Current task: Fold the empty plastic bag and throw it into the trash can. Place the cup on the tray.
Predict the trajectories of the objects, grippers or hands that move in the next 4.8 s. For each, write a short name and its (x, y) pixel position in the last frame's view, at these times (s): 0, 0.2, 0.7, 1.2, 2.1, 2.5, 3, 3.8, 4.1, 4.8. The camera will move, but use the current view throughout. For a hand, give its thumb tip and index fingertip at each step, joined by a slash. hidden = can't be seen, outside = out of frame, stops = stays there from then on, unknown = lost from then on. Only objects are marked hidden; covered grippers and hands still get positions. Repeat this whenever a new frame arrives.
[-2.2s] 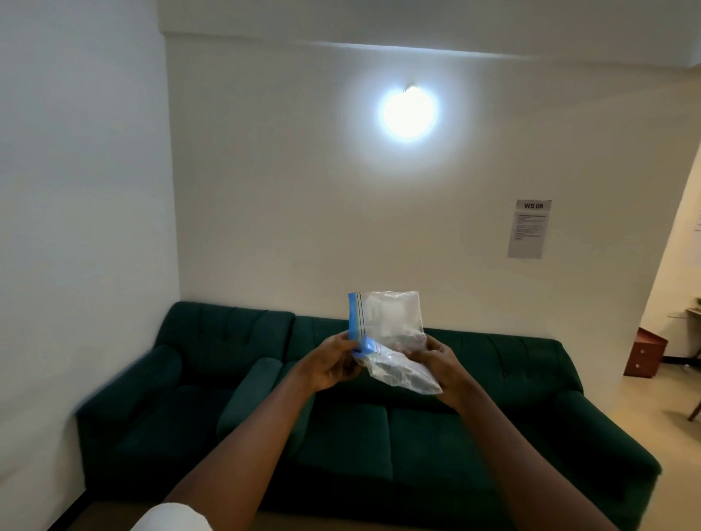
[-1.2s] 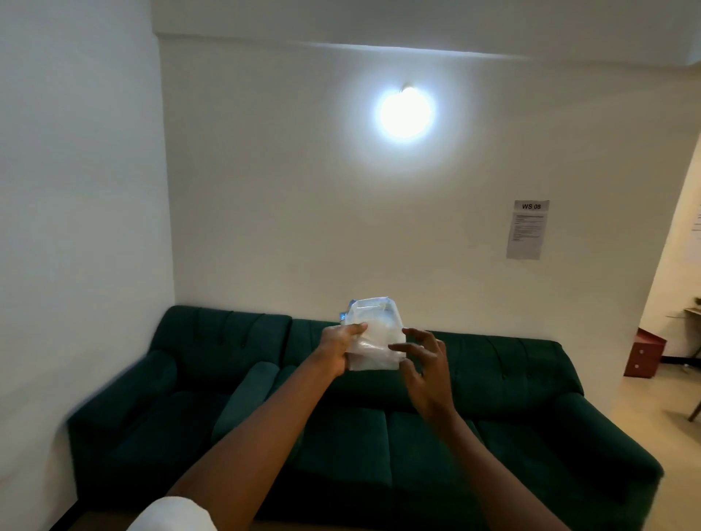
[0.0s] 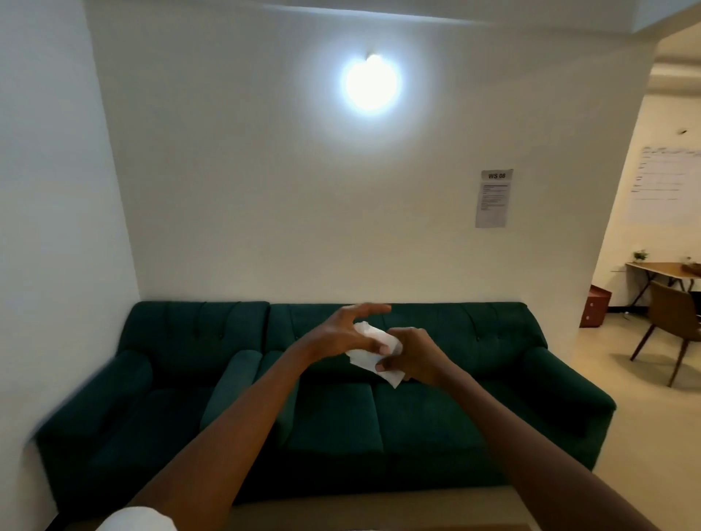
clear plastic zip bag: (376, 353) (392, 345) (584, 360) outside outside outside outside hidden hidden hidden
left hand: (383, 350)/(388, 318) (389, 347)/(393, 327) (555, 360)/(558, 347) outside outside outside outside (492, 368)/(461, 357) (361, 320)/(335, 311) (57, 372)/(24, 370)
right hand: (380, 366)/(381, 344) (402, 361)/(405, 340) (616, 370)/(614, 353) outside outside outside outside (621, 412)/(629, 386) (479, 350)/(494, 321) (170, 339)/(191, 306)

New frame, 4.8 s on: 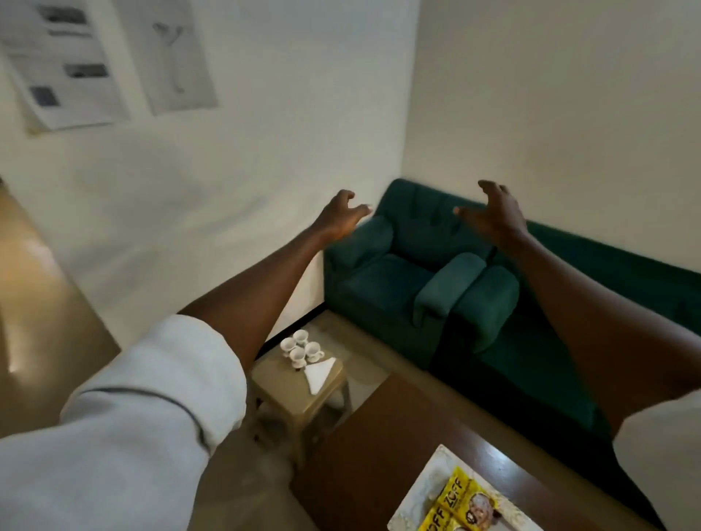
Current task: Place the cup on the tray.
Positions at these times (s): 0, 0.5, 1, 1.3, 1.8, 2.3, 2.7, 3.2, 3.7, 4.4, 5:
small white cup: (298, 357) (298, 357) (298, 357) (298, 357) (302, 353) (306, 347) (346, 292) (447, 307) (558, 477) (515, 530) (511, 527)
small white cup: (313, 351) (313, 351) (313, 351) (313, 351) (307, 353) (313, 345) (356, 293) (462, 311) (589, 496) outside outside
left hand: (367, 206)/(347, 197) (266, 230)/(251, 228) (288, 318)/(276, 316) (303, 352)/(289, 343) (305, 355)/(294, 342) (310, 349)/(300, 340) (350, 301)/(345, 287) (457, 324)/(454, 307) (558, 497)/(556, 470) outside/(514, 520) outside/(509, 514)
right hand: (449, 210)/(475, 184) (315, 225)/(330, 207) (308, 307)/(314, 292) (308, 354)/(309, 336) (308, 358)/(304, 345) (306, 354)/(312, 341) (347, 302)/(358, 290) (456, 321)/(474, 315) (566, 494)/(594, 496) outside outside

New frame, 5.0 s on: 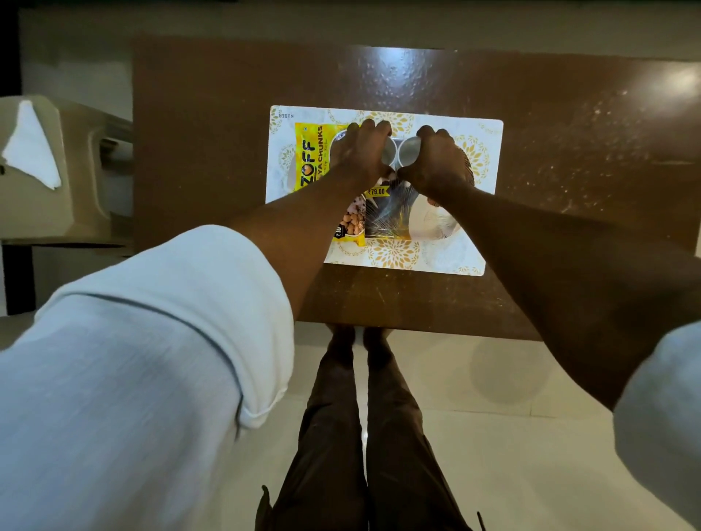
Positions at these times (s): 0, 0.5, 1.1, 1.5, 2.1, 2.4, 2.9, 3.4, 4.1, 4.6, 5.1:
left hand: (392, 175)/(384, 134) (354, 71)/(322, 11) unknown
right hand: (395, 172)/(421, 141) (386, 57)/outside unknown

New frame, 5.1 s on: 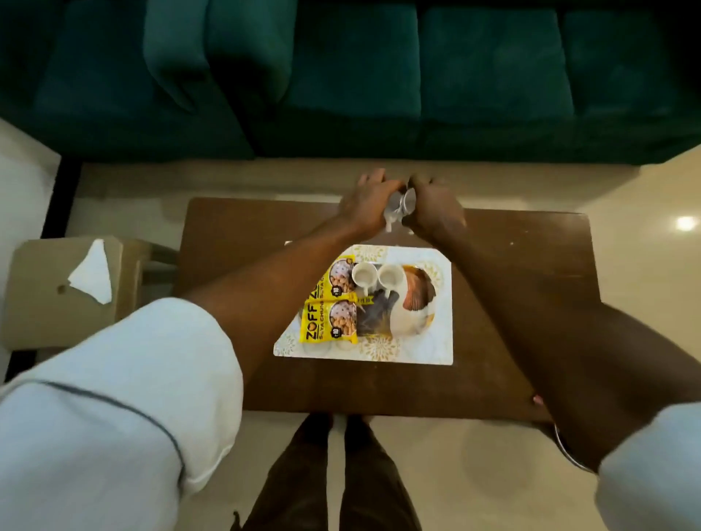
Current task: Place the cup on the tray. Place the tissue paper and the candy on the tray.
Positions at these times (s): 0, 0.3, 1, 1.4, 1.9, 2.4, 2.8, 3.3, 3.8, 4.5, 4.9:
small white cup: (393, 207) (380, 290) (370, 317) (369, 316) (369, 317) (363, 314) stops
small white cup: (410, 201) (393, 287) (385, 313) (384, 312) (384, 313) (393, 315) stops
folded white tissue paper: (93, 274) (93, 274) (93, 274) (93, 274) (93, 274) (93, 274) (93, 274) (93, 274) (93, 274) (92, 261) (94, 258)
left hand: (379, 213)/(401, 191) (369, 302)/(386, 281) (364, 319)/(378, 296) (358, 325)/(377, 295) (357, 323)/(376, 299) (297, 267)/(295, 216) outside outside outside (95, 282)/(93, 276) (90, 280)/(87, 277)
right hand: (404, 220)/(412, 190) (387, 304)/(396, 280) (377, 329)/(393, 301) (377, 327)/(393, 298) (369, 326)/(391, 298) (345, 258)/(364, 209) outside outside outside (89, 272)/(114, 257) (90, 272)/(104, 267)

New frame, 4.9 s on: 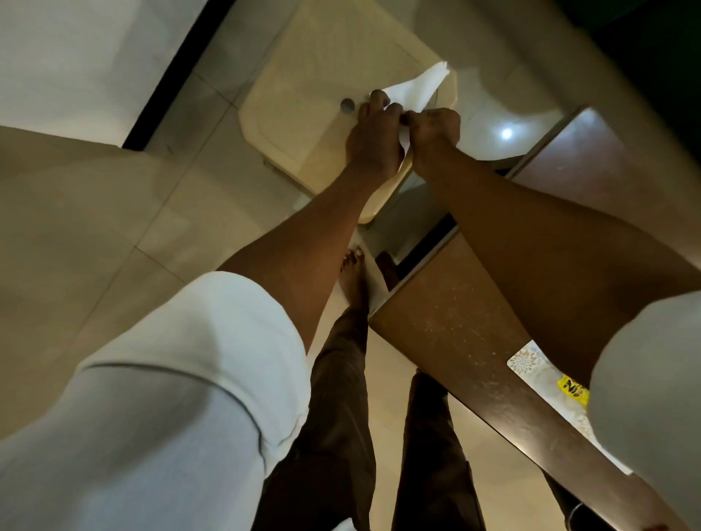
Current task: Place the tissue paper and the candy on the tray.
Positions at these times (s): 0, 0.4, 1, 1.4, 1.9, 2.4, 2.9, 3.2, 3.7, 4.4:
folded white tissue paper: (416, 96) (451, 88) outside outside outside (677, 423) stops
left hand: (402, 134)/(396, 122) (437, 94)/(413, 70) outside outside outside (678, 454)/(683, 442) (681, 458)/(687, 438) outside outside outside
right hand: (401, 116)/(415, 118) (450, 103)/(471, 91) outside outside outside (698, 439)/(700, 437) outside outside outside outside

